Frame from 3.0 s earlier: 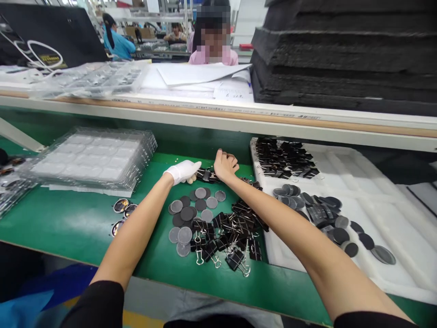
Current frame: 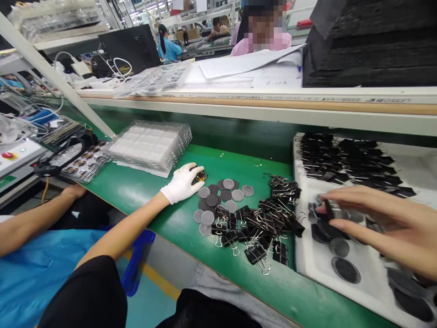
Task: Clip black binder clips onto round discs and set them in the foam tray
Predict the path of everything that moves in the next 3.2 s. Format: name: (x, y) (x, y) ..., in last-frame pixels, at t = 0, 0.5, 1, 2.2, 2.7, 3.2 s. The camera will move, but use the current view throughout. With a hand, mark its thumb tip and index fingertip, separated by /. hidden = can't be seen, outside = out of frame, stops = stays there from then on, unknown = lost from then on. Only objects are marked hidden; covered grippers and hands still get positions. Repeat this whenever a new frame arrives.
dark round cover discs: hidden (273, 186) (264, 181) (280, 192) (283, 211) (314, 171)
round black and gold component: (199, 177) (209, 172) (260, 182) (278, 193) (281, 214) (313, 172)
black binder clip: hidden hidden hidden hidden (270, 199) (275, 185)
left hand: (201, 184)/(201, 169) (211, 179)/(209, 169) (260, 185)/(260, 172) (266, 160)/(257, 171) (268, 205)/(240, 195) (267, 192)/(245, 189)

